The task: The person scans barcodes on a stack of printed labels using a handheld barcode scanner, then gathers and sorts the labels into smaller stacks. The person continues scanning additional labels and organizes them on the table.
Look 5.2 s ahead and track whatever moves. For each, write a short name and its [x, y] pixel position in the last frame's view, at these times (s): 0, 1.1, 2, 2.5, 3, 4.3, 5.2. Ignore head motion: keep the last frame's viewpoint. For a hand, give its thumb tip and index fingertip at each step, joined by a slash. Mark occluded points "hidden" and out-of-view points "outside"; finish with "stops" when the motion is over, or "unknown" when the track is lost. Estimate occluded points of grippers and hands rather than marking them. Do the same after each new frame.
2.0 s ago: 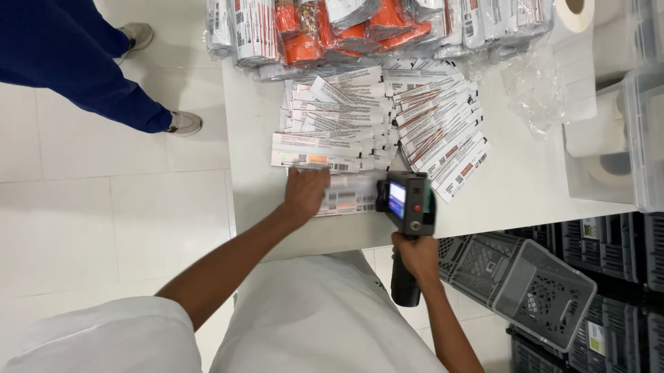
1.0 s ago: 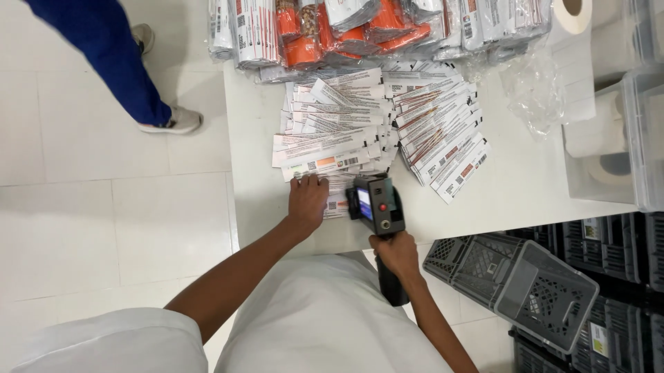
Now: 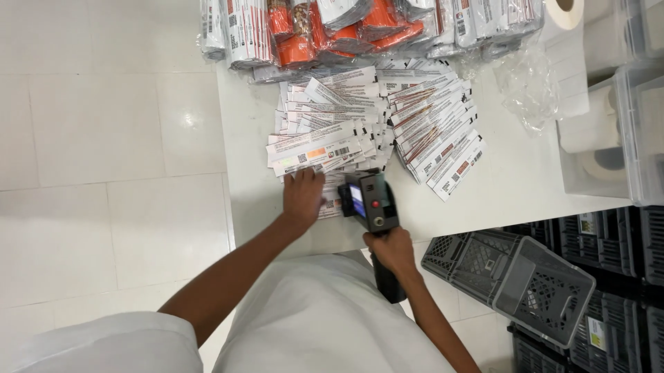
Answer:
black handheld scanner: [376, 219] [383, 215] [398, 211] [389, 210] [416, 208] [399, 208] [420, 215]
left hand: [322, 198]/[321, 183] [326, 197]/[321, 182] [322, 206]/[323, 201] [324, 204]/[325, 199] [321, 178]/[319, 167] [321, 205]/[322, 196] [309, 168]/[309, 161]
right hand: [368, 239]/[374, 243] [374, 237]/[381, 243] [390, 232]/[398, 234] [383, 230]/[393, 234] [401, 234]/[399, 228] [388, 229]/[396, 233] [400, 232]/[398, 236]

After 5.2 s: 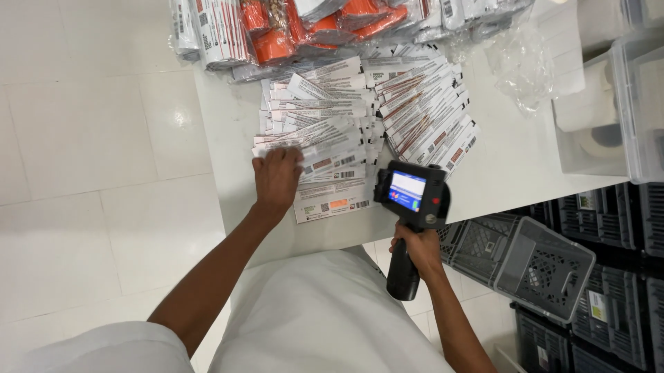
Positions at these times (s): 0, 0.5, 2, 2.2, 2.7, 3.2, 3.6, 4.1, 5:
black handheld scanner: [413, 211] [389, 213] [538, 155] stops
stack of white and brown printed pouches: [319, 138] [319, 133] [329, 155] [334, 158] [340, 180] [348, 196] [389, 162] [406, 185] [402, 208]
left hand: [297, 170]/[297, 162] [315, 199]/[315, 189] [374, 110]/[331, 87] [382, 136]/[342, 107] [350, 180]/[334, 153] [375, 198]/[333, 174] [401, 182]/[385, 145] [389, 207]/[403, 159] [404, 189]/[425, 150]
right hand: [394, 230]/[392, 234] [374, 237]/[380, 244] [348, 174]/[375, 176] [352, 168]/[379, 172] [363, 182]/[386, 165] [372, 190]/[382, 183] [384, 185]/[401, 159] [403, 213]/[464, 150] [390, 214]/[396, 187]

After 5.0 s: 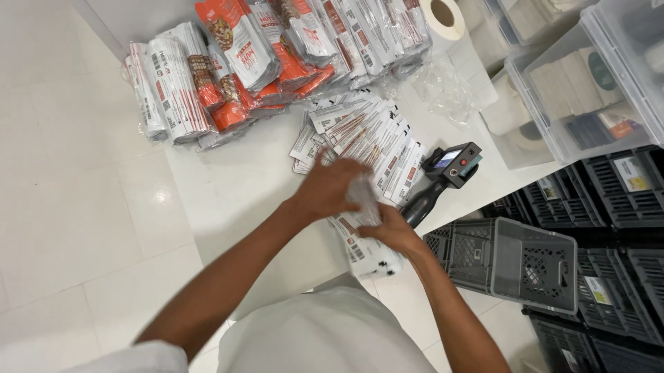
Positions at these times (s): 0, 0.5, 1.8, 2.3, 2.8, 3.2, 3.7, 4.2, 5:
stack of white and brown printed pouches: [365, 228] [362, 264] [423, 199] [431, 176] [421, 187] [423, 200] [435, 133] [454, 83] [454, 83]
stack of white and brown printed pouches: [360, 137] [360, 137] [360, 137] [360, 137] [360, 137] [360, 137] [360, 137] [388, 117] [391, 116]
clear plastic bag: [446, 89] [446, 89] [395, 107] [393, 180] [396, 139] [406, 142] [430, 104] [451, 70] [451, 70]
left hand: [361, 210]/[370, 173] [389, 198]/[383, 165] [385, 92]/[393, 82] [406, 173]/[412, 165] [395, 134]/[398, 129] [420, 171]/[405, 168] [414, 151]/[401, 135] [358, 90]/[317, 110] [399, 128]/[355, 135]
right hand: [356, 236]/[359, 211] [368, 245]/[363, 232] [419, 179]/[417, 174] [431, 157]/[416, 152] [421, 184]/[411, 154] [404, 176]/[412, 165] [439, 131]/[452, 118] [407, 131]/[416, 138] [392, 138]/[393, 140]

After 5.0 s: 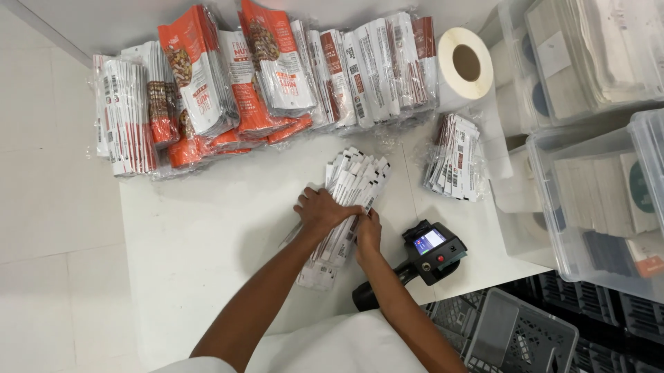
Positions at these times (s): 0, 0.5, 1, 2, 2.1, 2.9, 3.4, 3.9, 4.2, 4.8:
stack of white and brown printed pouches: [454, 157] [454, 157] [454, 157] [454, 157] [454, 157] [454, 157] [454, 157] [454, 157] [475, 155] [444, 156]
stack of white and brown printed pouches: [340, 214] [340, 235] [351, 225] [320, 279] [321, 297] [356, 301] [477, 221] [469, 166] [459, 170] [517, 162]
clear plastic bag: [456, 139] [456, 139] [456, 139] [456, 139] [456, 139] [456, 139] [424, 168] [410, 138] [402, 141] [392, 147]
left hand: [368, 207]/[324, 196] [364, 240]/[336, 225] [350, 256]/[335, 182] [330, 279]/[328, 267] [332, 306]/[333, 296] [355, 306]/[329, 256] [432, 185]/[423, 164] [411, 135]/[410, 137] [408, 145]/[414, 159] [423, 156]/[385, 165]
right hand: [362, 212]/[368, 208] [358, 226]/[356, 221] [344, 252]/[348, 212] [355, 249]/[349, 241] [360, 228]/[334, 248] [351, 246]/[347, 231] [445, 199]/[451, 191] [437, 166]/[429, 164] [432, 166]/[426, 165] [481, 169]/[484, 151]

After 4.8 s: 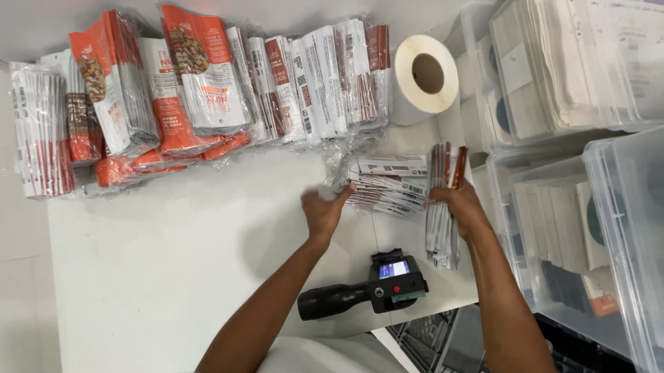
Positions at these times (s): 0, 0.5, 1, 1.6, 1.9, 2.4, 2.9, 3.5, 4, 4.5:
stack of white and brown printed pouches: [388, 184] [385, 185] [374, 190] [291, 199] [289, 199] [255, 231] stops
stack of white and brown printed pouches: [446, 205] [432, 200] [427, 205] [390, 196] [420, 195] [429, 217] [334, 297] [300, 301] [297, 308] [389, 197]
clear plastic bag: [342, 168] [349, 160] [339, 170] [261, 175] [258, 175] [238, 185] stops
clear plastic bag: hidden hidden hidden hidden [372, 200] [372, 200] [312, 182] [282, 206] [283, 237] [391, 164]
left hand: [366, 184]/[332, 188] [375, 165]/[348, 172] [366, 180]/[342, 174] [274, 199]/[248, 202] [270, 198]/[240, 204] [337, 234]/[307, 172] [294, 203]/[292, 198] [273, 232]/[270, 231] [290, 252]/[299, 260] [264, 238]/[250, 242]
right hand: [429, 198]/[436, 177] [413, 200]/[422, 179] [407, 201]/[418, 181] [376, 189]/[376, 173] [403, 191]/[407, 182] [409, 218]/[416, 189] [313, 302]/[325, 257] [292, 300]/[307, 226] [281, 323]/[302, 256] [386, 203]/[413, 192]

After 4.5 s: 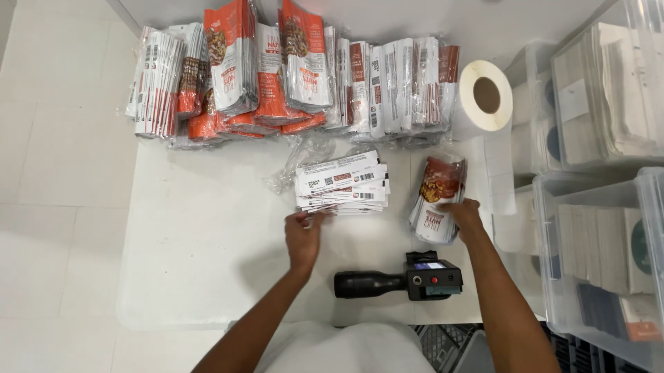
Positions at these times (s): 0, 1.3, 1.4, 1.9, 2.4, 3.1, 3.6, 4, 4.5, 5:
stack of white and brown printed pouches: [341, 183] [324, 215] [321, 217] [324, 225] [339, 219] [311, 226] [342, 225] [387, 216] [483, 201] [487, 212]
clear plastic bag: [299, 161] [299, 161] [299, 161] [299, 161] [299, 161] [303, 163] [346, 176] [377, 170] [483, 166] [487, 179]
plastic-wrapped bundle of white pouches: [392, 87] [392, 87] [392, 87] [392, 87] [392, 87] [392, 87] [392, 87] [392, 87] [395, 86] [410, 135]
left hand: [322, 211]/[305, 216] [346, 227]/[327, 217] [341, 228]/[326, 217] [335, 237]/[320, 222] [341, 255]/[332, 233] [289, 167]/[291, 160] [333, 203]/[316, 192] [375, 191]/[367, 197] [412, 143]/[401, 112] [454, 187]/[450, 179]
right hand: [433, 206]/[458, 201] [317, 219]/[333, 199] [314, 220]/[327, 195] [319, 227]/[321, 208] [305, 219]/[336, 200] [293, 225]/[296, 210] [316, 211]/[348, 202] [377, 219]/[392, 188] [479, 207]/[506, 195] [439, 154]/[427, 160]

